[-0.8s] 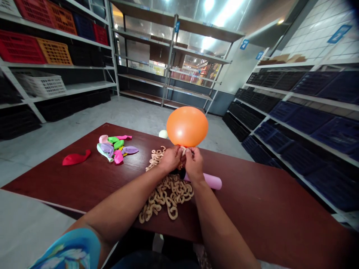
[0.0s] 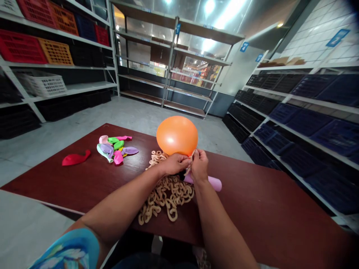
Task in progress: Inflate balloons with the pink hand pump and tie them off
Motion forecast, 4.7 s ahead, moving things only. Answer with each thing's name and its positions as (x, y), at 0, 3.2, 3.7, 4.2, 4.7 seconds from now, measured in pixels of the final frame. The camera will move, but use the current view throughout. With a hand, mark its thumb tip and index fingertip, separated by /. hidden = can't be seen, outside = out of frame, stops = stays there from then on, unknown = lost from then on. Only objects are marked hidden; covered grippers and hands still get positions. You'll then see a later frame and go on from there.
orange balloon: (177, 136) hidden hidden hidden (183, 143)
pale mint-white balloon: (103, 152) (142, 139) (170, 142) (169, 142) (141, 139)
pink hand pump: (209, 182) (209, 182) (209, 182) (209, 182) (188, 173)
right hand: (196, 150)/(193, 152) (154, 136)/(155, 136) (183, 155)/(180, 153) (184, 160)/(184, 156) (196, 183)/(191, 172)

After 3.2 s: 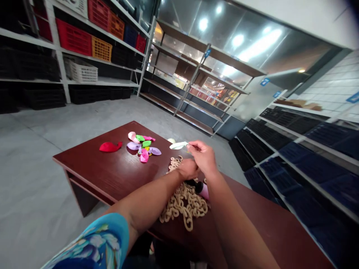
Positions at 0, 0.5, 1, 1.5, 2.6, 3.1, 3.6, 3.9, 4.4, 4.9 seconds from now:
pale mint-white balloon: (178, 146) (196, 154) (196, 154) (167, 143) (171, 146) (174, 149) (172, 150) (172, 151) (168, 149) (159, 140)
pink hand pump: (204, 191) (204, 191) (204, 191) (200, 188) (196, 171) (195, 169) (193, 169) (192, 169) (191, 167) (196, 170)
right hand: (188, 146)/(187, 145) (207, 169)/(203, 166) (206, 174)/(205, 171) (213, 199)/(208, 188) (203, 180)/(206, 173) (202, 178)/(205, 172) (200, 179)/(203, 171) (198, 179)/(202, 171) (200, 181)/(205, 172) (207, 186)/(210, 180)

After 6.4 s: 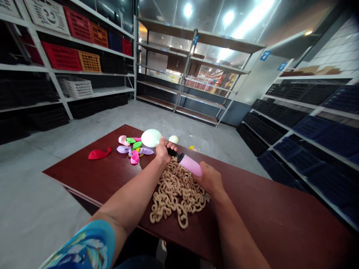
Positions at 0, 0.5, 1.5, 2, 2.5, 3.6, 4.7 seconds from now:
pale mint-white balloon: (151, 137) (142, 132) (148, 136) (139, 134) (148, 134) (146, 128) (138, 132)
pink hand pump: (186, 161) (194, 163) (186, 159) (189, 160) (186, 161) (188, 160) (192, 158)
left hand: (163, 135)/(164, 145) (160, 134)/(159, 131) (168, 142)/(169, 140) (162, 138)/(157, 140) (170, 142)/(166, 145) (173, 139)/(169, 142) (165, 138)/(162, 140)
right hand: (195, 173)/(200, 170) (206, 176)/(209, 171) (199, 168)/(202, 165) (202, 172)/(205, 167) (197, 171)/(201, 168) (195, 170)/(200, 166) (203, 168)/(206, 160)

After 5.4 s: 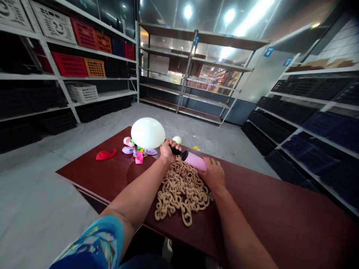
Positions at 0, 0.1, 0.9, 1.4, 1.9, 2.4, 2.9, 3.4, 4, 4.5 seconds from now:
pale mint-white balloon: (148, 133) (147, 132) (147, 132) (136, 131) (146, 133) (135, 132) (145, 131) (137, 129) (137, 129) (142, 132)
pink hand pump: (190, 158) (190, 158) (189, 158) (202, 160) (189, 159) (201, 161) (189, 159) (199, 162) (192, 159) (195, 160)
left hand: (174, 141)/(170, 144) (172, 141)/(169, 143) (172, 141)/(168, 144) (163, 138)/(160, 141) (172, 141)/(168, 144) (164, 139)/(160, 141) (173, 141)/(168, 144) (166, 140)/(162, 142) (168, 140)/(164, 143) (171, 141)/(167, 144)
right hand: (200, 167)/(203, 159) (201, 168)/(203, 160) (200, 168)/(202, 156) (215, 170)/(214, 160) (199, 169)/(202, 156) (215, 171)/(215, 161) (199, 170)/(200, 156) (212, 173)/(211, 163) (203, 171)/(203, 158) (203, 171)/(205, 158)

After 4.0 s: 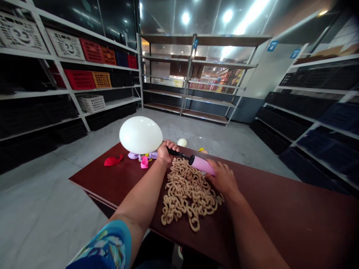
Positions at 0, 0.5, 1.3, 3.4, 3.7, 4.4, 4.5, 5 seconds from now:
pale mint-white balloon: (141, 134) (145, 137) (139, 132) hidden hidden (240, 144) (245, 147) (250, 144)
pink hand pump: (196, 162) (199, 163) (203, 163) hidden hidden (207, 181) stops

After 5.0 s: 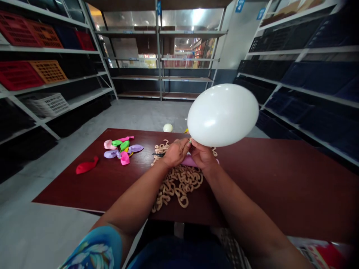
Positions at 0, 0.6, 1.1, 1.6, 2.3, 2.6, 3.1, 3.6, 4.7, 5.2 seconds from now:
pale mint-white balloon: (223, 115) (169, 108) (158, 100) (167, 111) (161, 116) (167, 109) (186, 111) (178, 112) hidden (154, 111)
tan curly tie piece: hidden (173, 160) (172, 157) (177, 152) (167, 161) (174, 154) (185, 137) (186, 136) (147, 125) (164, 133)
left hand: (191, 144)/(190, 149) (159, 128)/(163, 132) (154, 129)/(160, 133) (164, 132)/(167, 138) (162, 132)/(166, 138) (161, 131)/(166, 137) (179, 132)/(183, 137) (181, 133)/(184, 137) unknown
right hand: (191, 141)/(193, 138) (175, 161)/(173, 152) (176, 158)/(174, 157) (180, 152)/(179, 149) (172, 162)/(170, 162) (179, 151)/(180, 152) (192, 144)/(194, 144) (192, 143)/(195, 146) (146, 126)/(144, 113) (175, 135)/(173, 135)

